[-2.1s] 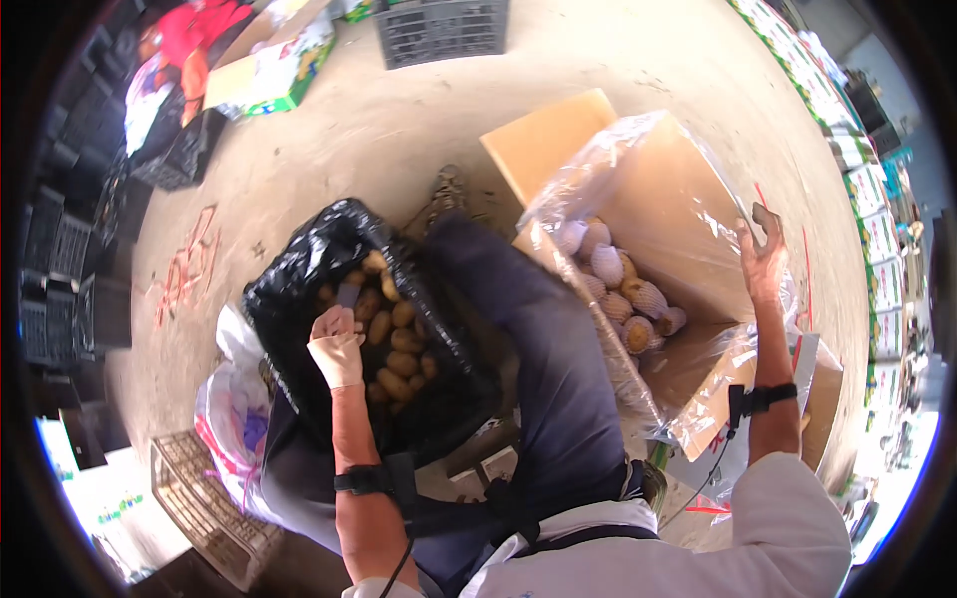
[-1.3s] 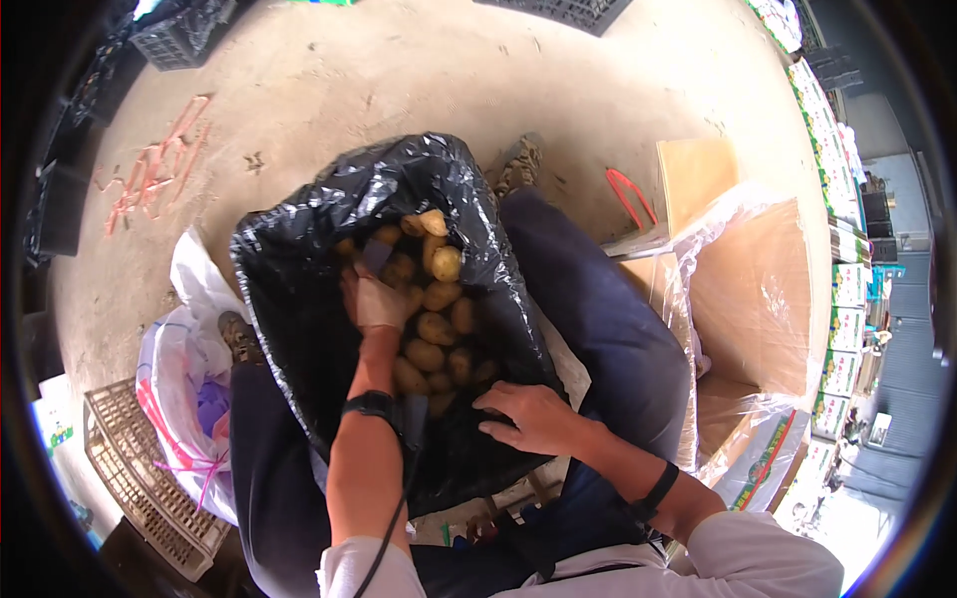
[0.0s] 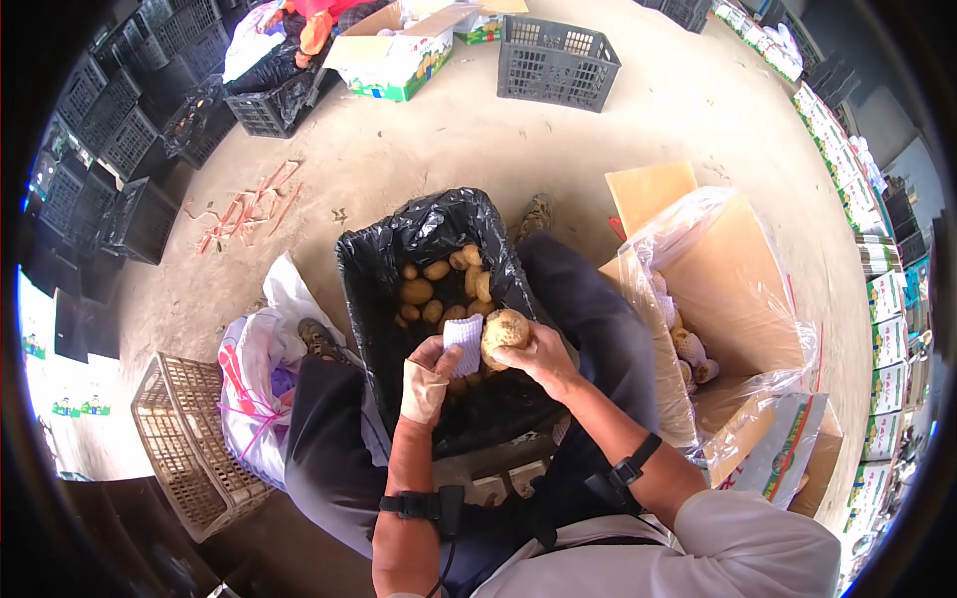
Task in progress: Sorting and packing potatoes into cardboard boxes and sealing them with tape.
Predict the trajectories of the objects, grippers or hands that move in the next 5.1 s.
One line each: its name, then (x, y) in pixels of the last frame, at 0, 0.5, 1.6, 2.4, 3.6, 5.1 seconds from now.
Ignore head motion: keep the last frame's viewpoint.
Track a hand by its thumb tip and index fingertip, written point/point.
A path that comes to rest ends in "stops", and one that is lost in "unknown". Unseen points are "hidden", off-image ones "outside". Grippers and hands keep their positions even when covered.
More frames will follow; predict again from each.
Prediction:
large yellow-brown potato: (505, 335) (510, 381) (542, 397) (591, 350) hidden hidden
pale purple foam net sleeve: (464, 344) (464, 362) (505, 380) (588, 342) hidden hidden
left hand: (457, 348)/(462, 344) (463, 375)/(462, 357) (486, 367)/(492, 366) (607, 409)/(617, 380) (465, 338)/(460, 336) (320, 417)/(317, 411)
right hand: (495, 348)/(494, 332) (513, 409)/(497, 354) (558, 399)/(529, 388) (620, 335)/(593, 332) (576, 348)/(578, 326) (522, 385)/(522, 369)

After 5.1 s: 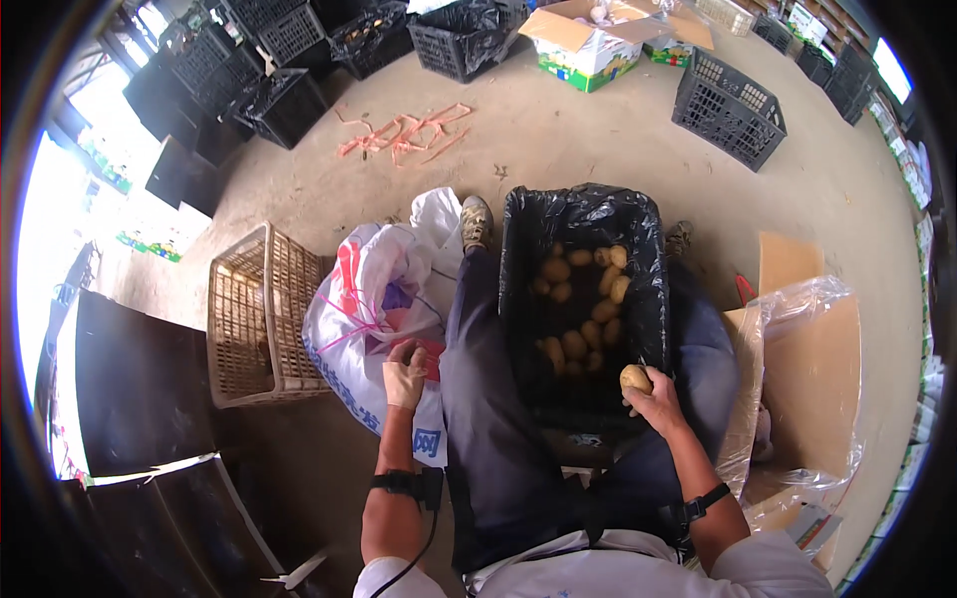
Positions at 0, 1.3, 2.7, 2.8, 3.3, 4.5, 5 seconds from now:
smooth oval yellow potato: (636, 381) (613, 378) (601, 417) (605, 427) (607, 416) (784, 381) hidden
pale purple foam net sleeve: hidden (403, 319) (574, 390) (587, 393) (566, 399) (782, 381) hidden
left hand: (423, 348)/(420, 342) (404, 333)/(395, 328) (555, 398)/(550, 375) (568, 402)/(563, 383) (580, 412)/(582, 394) (685, 412)/(700, 383) (571, 359)/(562, 339)
right hand: (625, 390)/(628, 377) (604, 388)/(610, 377) (601, 424)/(594, 396) (610, 429)/(593, 402) (635, 408)/(588, 410) (785, 395)/(794, 390) (706, 370)/(720, 352)

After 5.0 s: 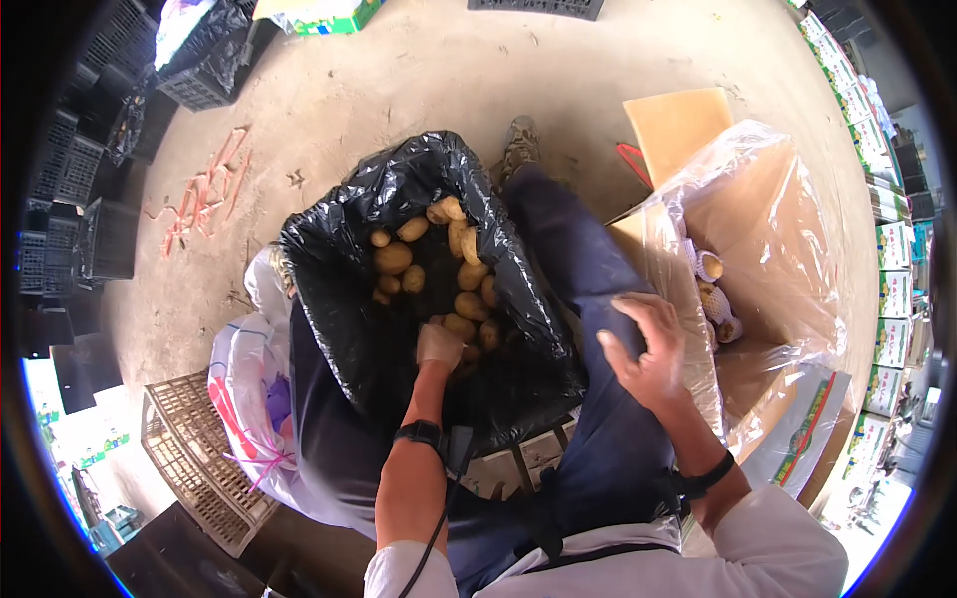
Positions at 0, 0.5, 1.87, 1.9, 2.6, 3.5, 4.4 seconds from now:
handful of small potatoes: hidden hidden hidden hidden hidden (409, 286) (467, 307)
left hand: (458, 340)/(438, 322) (472, 312)/(444, 312) (643, 368)/(635, 325) (595, 356)/(588, 318) (416, 343)/(410, 339) (434, 312)/(414, 294) (464, 301)/(456, 293)
right hand: (611, 332)/(619, 305) (621, 329)/(627, 306) (832, 403)/(818, 379) (844, 418)/(833, 394) (637, 345)/(640, 327) (653, 325)/(660, 317) (634, 316)/(634, 300)

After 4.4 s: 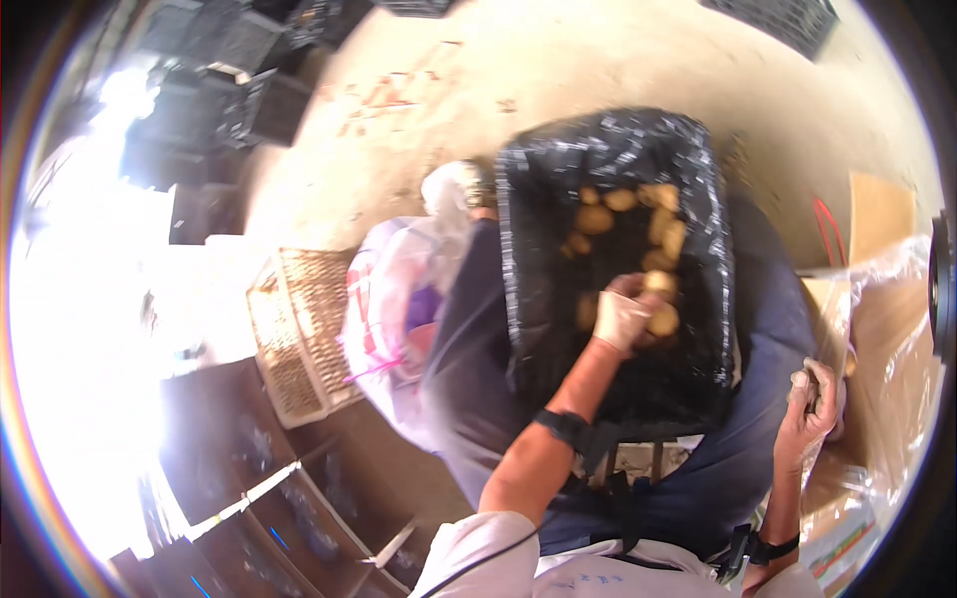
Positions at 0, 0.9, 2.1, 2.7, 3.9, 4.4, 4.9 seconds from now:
handful of small potatoes: (659, 300) (855, 491) hidden hidden hidden hidden hidden
handful of small potatoes: hidden hidden hidden (599, 221) (624, 226) (626, 241) (745, 409)
left hand: (662, 294)/(653, 283) (662, 387)/(667, 364) (584, 262)/(570, 259) (592, 201)/(591, 211) (620, 233)/(604, 220) (632, 239)/(622, 239) (740, 439)/(765, 373)
right hand: (797, 378)/(803, 363) (877, 494)/(866, 476) (784, 389)/(795, 372) (791, 389)/(799, 377) (794, 390)/(799, 376) (781, 382)/(791, 371) (777, 383)/(736, 377)

